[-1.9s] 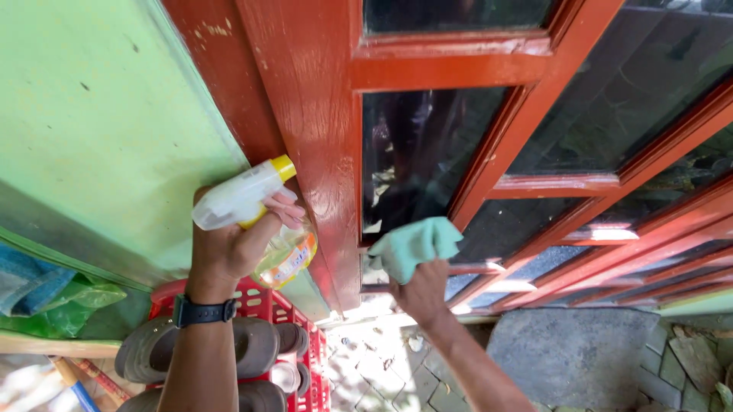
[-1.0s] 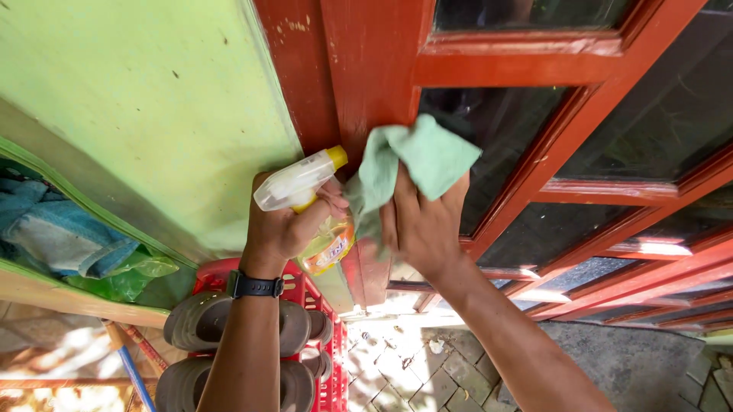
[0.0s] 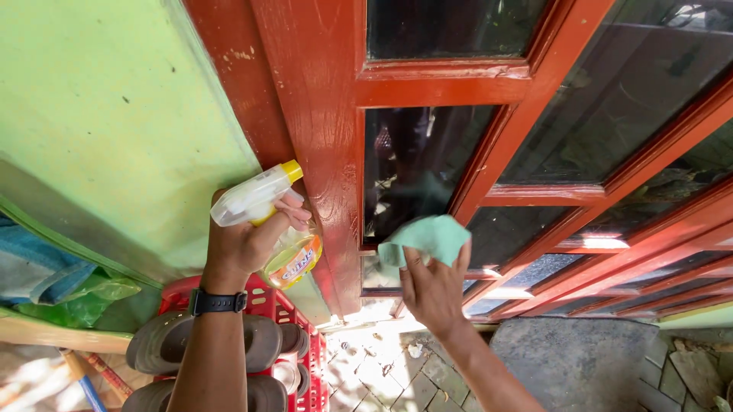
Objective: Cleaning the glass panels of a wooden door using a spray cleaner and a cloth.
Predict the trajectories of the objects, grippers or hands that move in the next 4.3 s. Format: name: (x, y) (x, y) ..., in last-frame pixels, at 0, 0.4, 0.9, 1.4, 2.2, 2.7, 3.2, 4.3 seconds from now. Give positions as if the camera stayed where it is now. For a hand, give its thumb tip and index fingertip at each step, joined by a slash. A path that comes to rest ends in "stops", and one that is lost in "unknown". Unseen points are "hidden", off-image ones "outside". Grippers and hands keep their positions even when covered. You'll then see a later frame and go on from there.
clear spray bottle with yellow nozzle: (273, 227) (270, 228) (265, 225) (267, 226) (264, 218) (262, 213) (260, 219) (263, 231)
light green cleaning cloth: (426, 243) (414, 117) (404, 233) (366, 167) (422, 258) (423, 221) (393, 200) (435, 225)
left hand: (284, 209)/(295, 210) (283, 208)/(293, 209) (278, 205)/(285, 202) (279, 209)/(289, 207) (275, 201)/(285, 197) (275, 199)/(285, 194) (273, 204)/(286, 201) (278, 214)/(288, 207)
right hand: (404, 263)/(406, 238) (350, 154)/(363, 112) (385, 259)/(379, 240) (337, 196)/(348, 157) (410, 270)/(413, 251) (395, 233)/(411, 209) (369, 221)/(375, 191) (397, 239)/(399, 207)

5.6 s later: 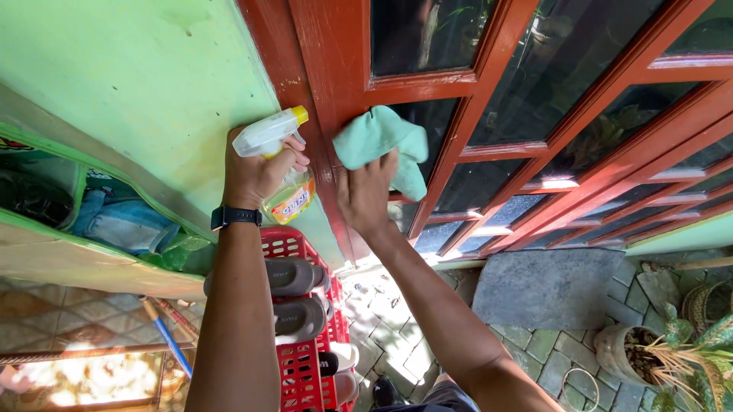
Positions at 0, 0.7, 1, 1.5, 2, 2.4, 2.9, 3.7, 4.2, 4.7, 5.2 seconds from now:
clear spray bottle with yellow nozzle: (278, 167) (281, 171) (281, 167) (283, 167) (286, 161) (294, 159) (392, 239) (498, 219) (494, 236) (489, 212) (477, 215)
light green cleaning cloth: (383, 144) (400, 113) (384, 168) (427, 121) (402, 193) (445, 206) (592, 242) (577, 254) (572, 249) (566, 231) (537, 235)
left hand: (290, 150)/(299, 147) (293, 152)/(299, 152) (292, 150)/(299, 150) (293, 149)/(301, 147) (294, 149)/(302, 146) (302, 140)/(305, 141) (394, 218)/(393, 194) (505, 211)/(498, 205) (503, 229)/(493, 227) (502, 204)/(490, 197) (489, 210)/(478, 196)
right hand: (349, 162)/(354, 135) (367, 139)/(372, 111) (363, 183)/(365, 165) (391, 146)/(388, 126) (381, 207)/(386, 187) (421, 212)/(428, 198) (609, 221)/(583, 192) (556, 235)/(549, 217) (538, 242)/(529, 209) (533, 220)/(540, 196) (511, 225)/(515, 206)

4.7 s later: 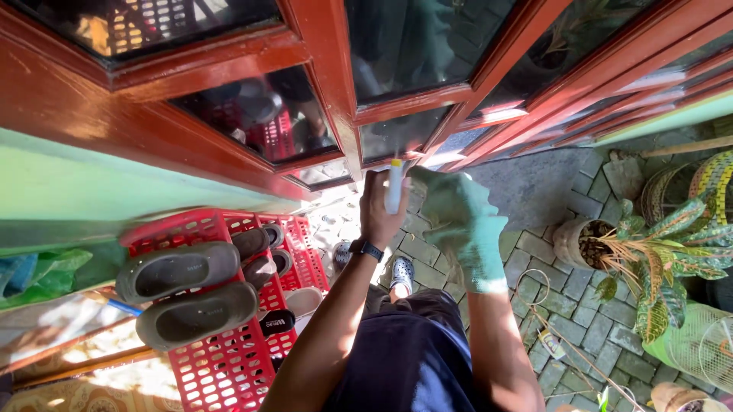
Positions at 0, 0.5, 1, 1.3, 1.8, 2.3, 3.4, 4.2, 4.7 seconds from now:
clear spray bottle with yellow nozzle: (394, 195) (382, 198) (369, 206) (347, 203) (371, 224) (373, 231) (378, 216) (273, 228) (287, 229)
light green cleaning cloth: (465, 224) (440, 224) (434, 231) (427, 224) (426, 253) (430, 248) (445, 227) (367, 165) (422, 172)
left hand: (407, 183)/(394, 175) (396, 190)/(381, 176) (383, 195)/(370, 185) (364, 195)/(354, 181) (365, 202)/(373, 186) (369, 210)/(369, 188) (398, 198)/(378, 193) (290, 206)/(290, 194) (303, 205)/(299, 196)
right hand: (430, 213)/(435, 184) (411, 217)/(418, 187) (408, 212)/(408, 179) (395, 214)/(396, 173) (396, 237)/(379, 225) (398, 223)/(391, 214) (417, 205)/(413, 199) (406, 114)/(388, 106) (449, 123)/(435, 108)

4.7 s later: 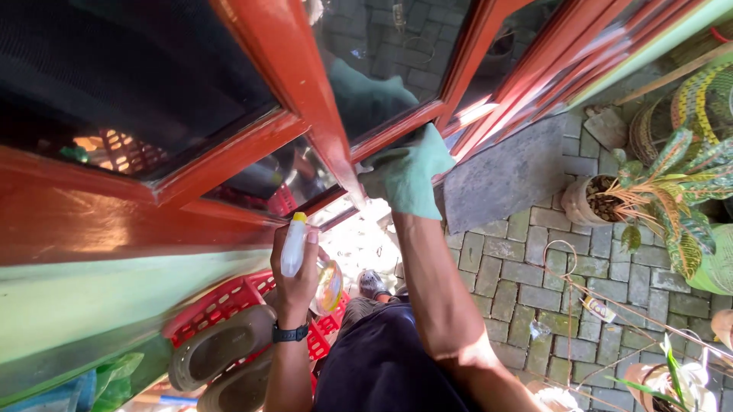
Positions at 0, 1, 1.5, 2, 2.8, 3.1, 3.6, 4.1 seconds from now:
clear spray bottle with yellow nozzle: (307, 261) (324, 259) (331, 281) (347, 274) (345, 237) (352, 227) (346, 226) (340, 215)
light green cleaning cloth: (410, 174) (387, 209) (402, 197) (387, 184) (376, 180) (384, 174) (386, 169) (385, 175)
left hand: (314, 235)/(308, 228) (331, 245)/(311, 229) (334, 266)/(315, 250) (352, 260)/(334, 245) (347, 217)/(333, 199) (359, 214)/(345, 193) (352, 211)/(338, 189) (349, 201)/(339, 177)
right hand: (420, 124)/(403, 116) (386, 177)/(374, 177) (384, 181)/(387, 175) (383, 182)/(385, 183) (370, 184)/(368, 183) (376, 182)/(374, 184) (377, 181)/(373, 179) (381, 170)/(377, 165)

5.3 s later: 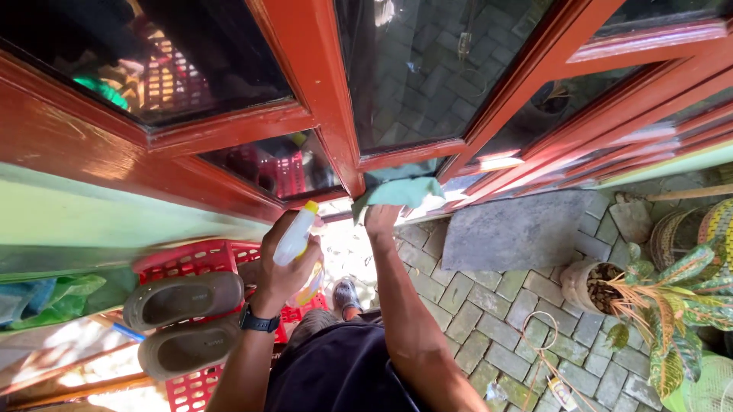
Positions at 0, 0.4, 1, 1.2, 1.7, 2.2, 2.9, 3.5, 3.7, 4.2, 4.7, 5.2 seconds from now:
clear spray bottle with yellow nozzle: (299, 252) (320, 244) (399, 214) (407, 220) (387, 233) (335, 240) (329, 240) (308, 242) (310, 247) (321, 246) (328, 239) (311, 254)
light green cleaning cloth: (399, 193) (432, 174) (477, 209) (481, 218) (450, 194) (427, 182) (392, 187) (386, 185) (402, 181) (394, 192) (389, 196) (411, 189)
left hand: (316, 237)/(318, 220) (336, 234)/(338, 216) (412, 207)/(402, 197) (422, 213)/(412, 200) (401, 228)/(391, 212) (349, 221)/(341, 213) (339, 218)/(330, 204) (317, 219)/(309, 208) (318, 222)/(310, 209) (331, 235)/(325, 217) (339, 229)/(333, 214) (321, 241)/(313, 226)
right hand: (376, 185)/(381, 174) (400, 185)/(395, 178) (504, 208)/(481, 186) (517, 216)/(487, 192) (443, 195)/(441, 175) (411, 192)/(414, 177) (406, 172)/(387, 163) (432, 148)/(406, 129) (437, 156)/(404, 136) (427, 168)/(413, 152) (420, 176)/(404, 155) (442, 178)/(427, 155)

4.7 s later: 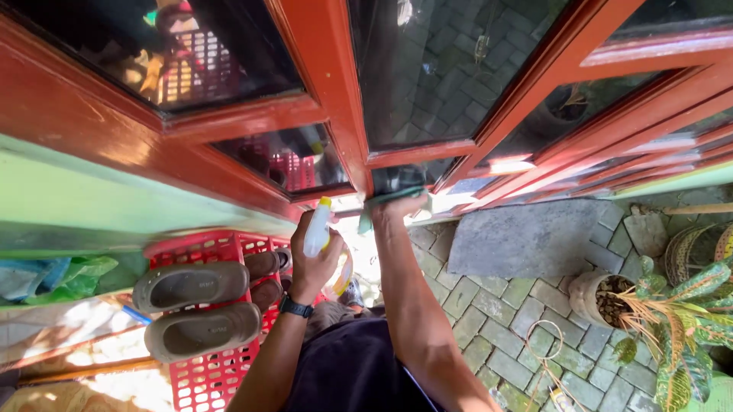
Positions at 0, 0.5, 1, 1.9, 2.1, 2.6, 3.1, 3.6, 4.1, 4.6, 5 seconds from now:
clear spray bottle with yellow nozzle: (325, 243) (308, 257) (295, 278) (315, 257) (315, 260) (309, 257) (311, 256) (311, 253) (313, 245) (312, 243) (321, 238)
light green cleaning cloth: (392, 203) (414, 197) (408, 204) (396, 183) (407, 192) (380, 188) (388, 186) (385, 191) (383, 194) (382, 203) (380, 204)
left hand: (338, 233)/(333, 218) (318, 244)/(311, 228) (307, 263)/(300, 246) (328, 246)/(322, 226) (328, 245)/(323, 226) (319, 246)/(313, 227) (322, 243)/(316, 226) (323, 244)/(317, 223) (324, 238)/(317, 221) (322, 233)/(317, 212) (331, 229)/(326, 208)
right hand: (424, 185)/(410, 163) (447, 188)/(433, 164) (430, 184)/(421, 165) (433, 176)/(413, 160) (449, 184)/(432, 166) (364, 191)/(367, 180) (373, 190)/(374, 188) (373, 189)/(373, 192) (370, 196)/(368, 196) (368, 205)/(367, 208) (371, 199)/(371, 205)

